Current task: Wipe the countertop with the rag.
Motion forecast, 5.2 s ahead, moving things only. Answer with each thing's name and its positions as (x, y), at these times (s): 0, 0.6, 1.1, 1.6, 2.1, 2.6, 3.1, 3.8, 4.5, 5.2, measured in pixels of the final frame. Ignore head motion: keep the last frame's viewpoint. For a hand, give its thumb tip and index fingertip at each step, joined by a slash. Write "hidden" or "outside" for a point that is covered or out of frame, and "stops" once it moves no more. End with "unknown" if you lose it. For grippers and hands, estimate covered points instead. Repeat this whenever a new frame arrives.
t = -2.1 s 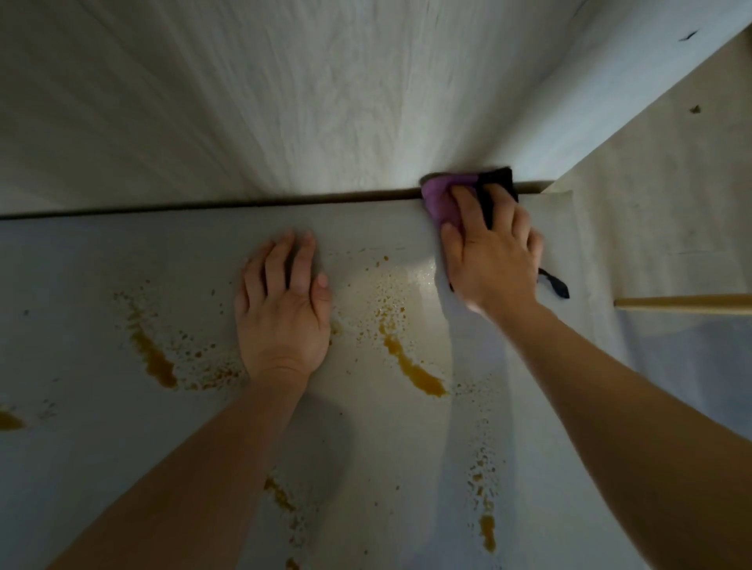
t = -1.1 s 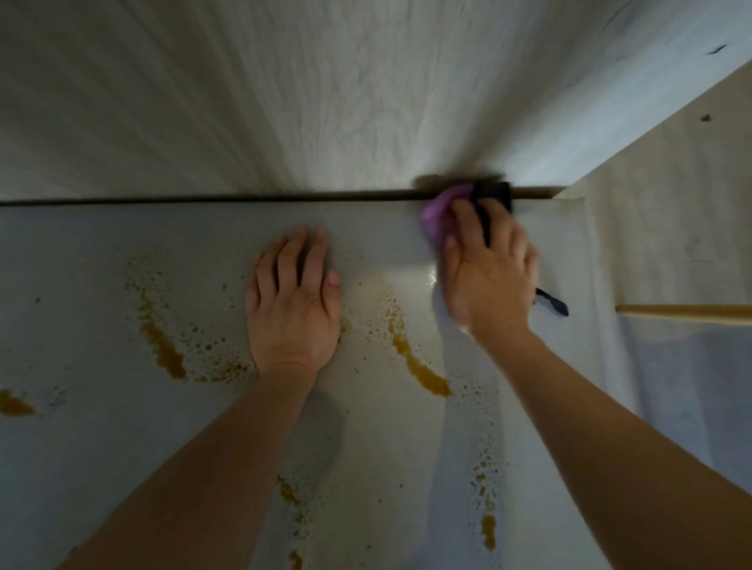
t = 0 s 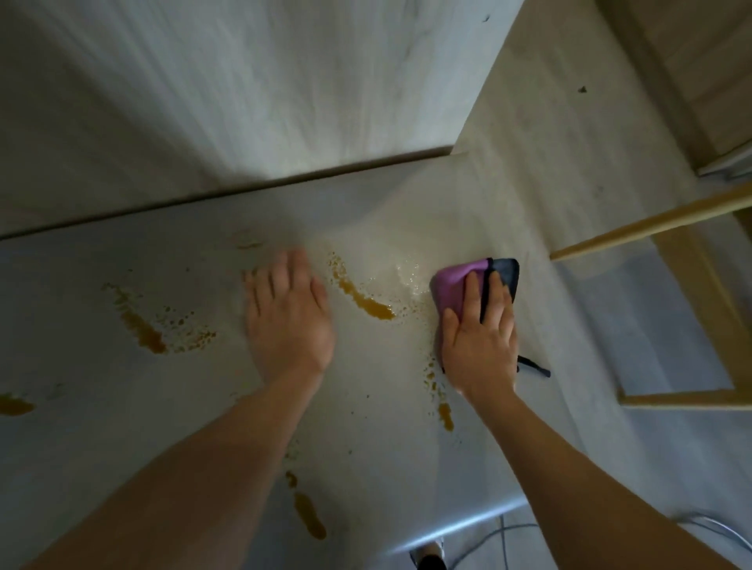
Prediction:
purple and black rag: (475, 301) (492, 279) (504, 306) (499, 273) (545, 409) (549, 398) (534, 376) (472, 394) (440, 383) (431, 357)
left hand: (311, 278)/(294, 253) (341, 309)/(316, 280) (342, 310)/(318, 278) (340, 310)/(318, 279) (371, 382)/(350, 352) (371, 404)/(353, 368) (376, 408)/(355, 370) (376, 407)/(355, 368) (377, 403)/(355, 365) (295, 348)/(273, 312)
right hand: (446, 314)/(467, 287) (465, 287)/(488, 251) (478, 318)/(499, 277) (476, 279)/(499, 241) (519, 425)/(534, 379) (518, 411)/(544, 370) (505, 388)/(527, 345) (438, 421)/(452, 368) (418, 418)/(416, 360) (401, 383)/(413, 327)

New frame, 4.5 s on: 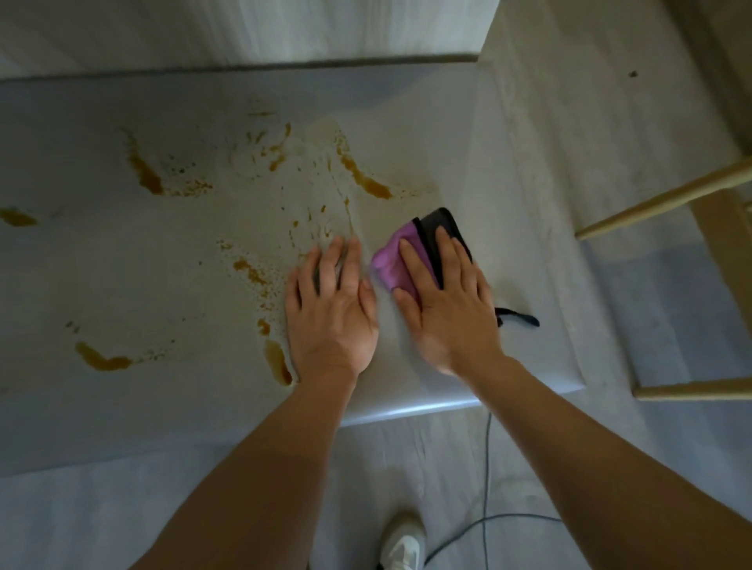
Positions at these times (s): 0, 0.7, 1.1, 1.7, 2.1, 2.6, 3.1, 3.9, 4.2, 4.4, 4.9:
purple and black rag: (428, 259) (422, 234) (419, 184) (391, 165) (376, 124) (357, 120) (351, 153) (357, 89) (318, 104) (329, 88) (322, 90)
left hand: (361, 279)/(345, 241) (287, 207)/(272, 175) (289, 211)/(274, 181) (288, 211)/(273, 179) (288, 213)/(274, 181) (291, 214)/(275, 179) (289, 216)/(273, 182) (223, 158)/(209, 134) stops
right hand: (399, 287)/(406, 237) (387, 252)/(408, 208) (386, 201)/(405, 162) (363, 184)/(374, 143) (346, 138)/(358, 100) (330, 140)/(342, 102) (324, 168)/(332, 127) (326, 92)/(347, 62) (298, 107)/(303, 83) (308, 93)/(314, 63) (311, 94)/(311, 64)

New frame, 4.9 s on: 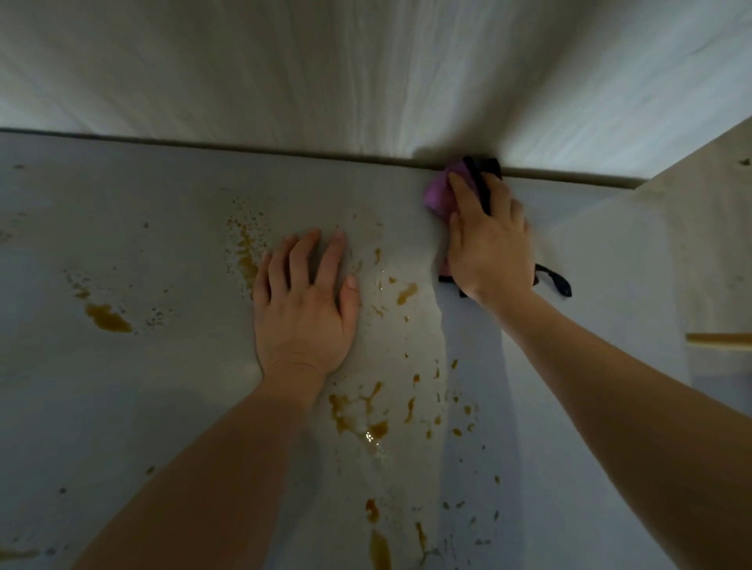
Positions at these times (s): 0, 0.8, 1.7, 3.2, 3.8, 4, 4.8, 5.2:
purple and black rag: (470, 205) (372, 189) (431, 234) (418, 237) (504, 444) (515, 529) (508, 458) (535, 456)
left hand: (346, 273)/(328, 234) (347, 274)/(330, 233) (349, 276)/(331, 235) (350, 279)/(333, 237) (357, 447)/(350, 392) (354, 473)/(347, 414) (353, 465)/(343, 411) (354, 464)/(344, 410)
right hand: (458, 210)/(461, 171) (356, 195)/(346, 149) (414, 253)/(416, 210) (393, 259)/(395, 211) (478, 461)/(481, 404) (494, 569)/(488, 474) (490, 481)/(492, 421) (506, 475)/(520, 416)

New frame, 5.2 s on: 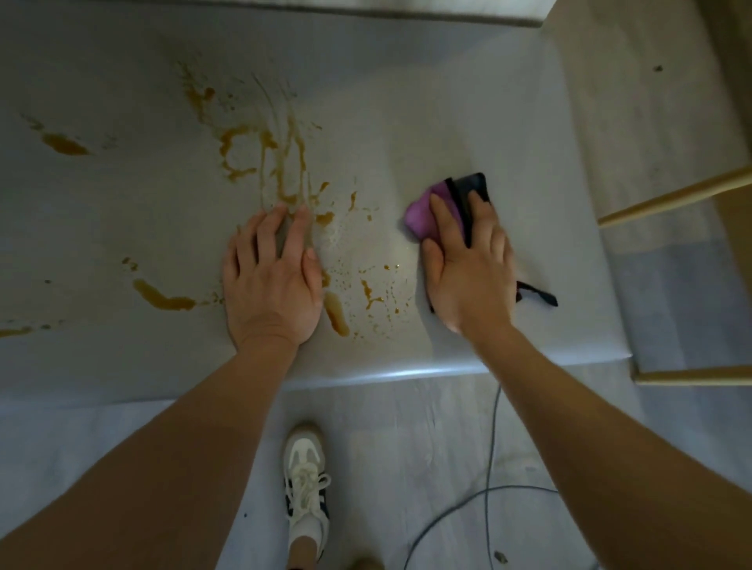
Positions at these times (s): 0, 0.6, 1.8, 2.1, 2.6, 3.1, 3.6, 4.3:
purple and black rag: (452, 221) (426, 252) (416, 255) (391, 258) (429, 250) (305, 271) (301, 255) (320, 178)
left hand: (305, 247)/(292, 209) (303, 246)/(290, 208) (305, 249)/(296, 209) (305, 249)/(296, 209) (307, 249)/(298, 205) (182, 250)/(182, 211) stops
right hand: (431, 239)/(439, 195) (402, 273)/(408, 230) (403, 278)/(403, 234) (362, 278)/(382, 231) (412, 267)/(426, 221) (283, 296)/(290, 247) (280, 281)/(289, 234) (303, 204)/(308, 157)

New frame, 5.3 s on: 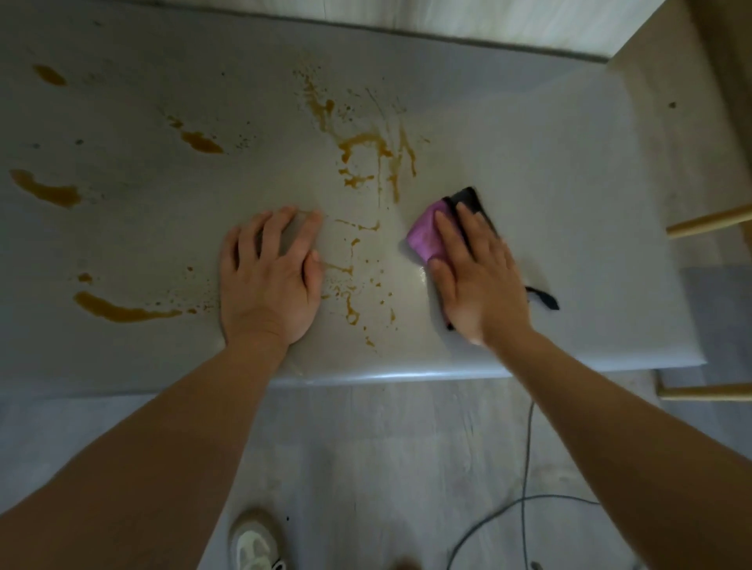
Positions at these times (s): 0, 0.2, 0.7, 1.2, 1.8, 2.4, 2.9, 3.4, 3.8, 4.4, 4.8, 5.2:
purple and black rag: (454, 235) (485, 235) (487, 222) (416, 280) (458, 278) (428, 282) (398, 311) (396, 297) (423, 245) (439, 181) (444, 90) (425, 118)
left hand: (309, 249)/(304, 211) (311, 253)/(309, 214) (310, 253)/(309, 214) (311, 250)/(309, 210) (312, 250)/(309, 209) (312, 249)/(309, 206) (313, 249)/(309, 208) (312, 248)/(309, 207) (313, 249)/(311, 207) (297, 117)/(281, 88) stops
right hand: (437, 257)/(442, 211) (453, 246)/(481, 206) (466, 232)/(488, 190) (422, 271)/(405, 244) (405, 278)/(422, 226) (396, 292)/(391, 243) (365, 334)/(351, 285) (365, 319)/(356, 269) (387, 253)/(389, 205) (409, 185)/(411, 141) (413, 96)/(415, 58) (392, 128)/(389, 86)

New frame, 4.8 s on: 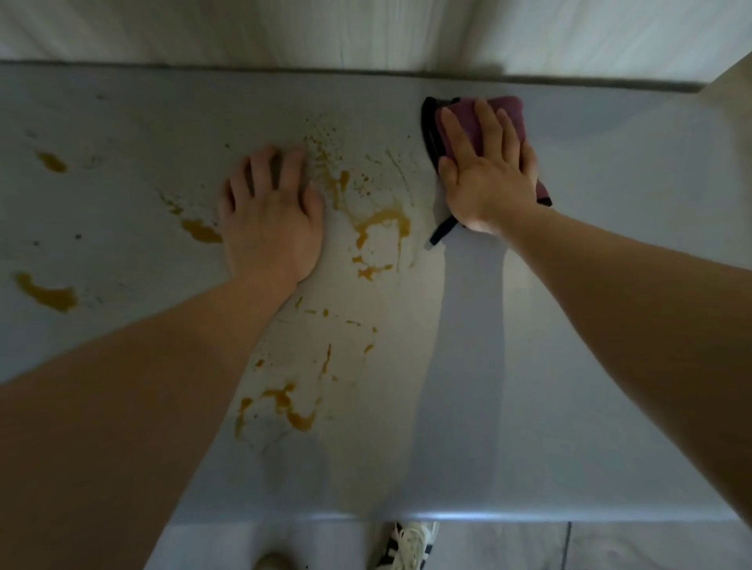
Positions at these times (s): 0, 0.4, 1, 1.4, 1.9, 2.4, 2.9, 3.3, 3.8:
purple and black rag: (482, 147) (456, 190) (467, 129) (397, 106) (416, 107) (408, 135) (435, 172) (437, 157) (435, 144)
right hand: (443, 156)/(448, 109) (416, 203)/(414, 151) (443, 131)/(450, 80) (361, 107)/(359, 60) (381, 113)/(375, 63) (379, 146)/(367, 94) (401, 185)/(399, 145) (400, 167)/(403, 120) (395, 150)/(400, 102)

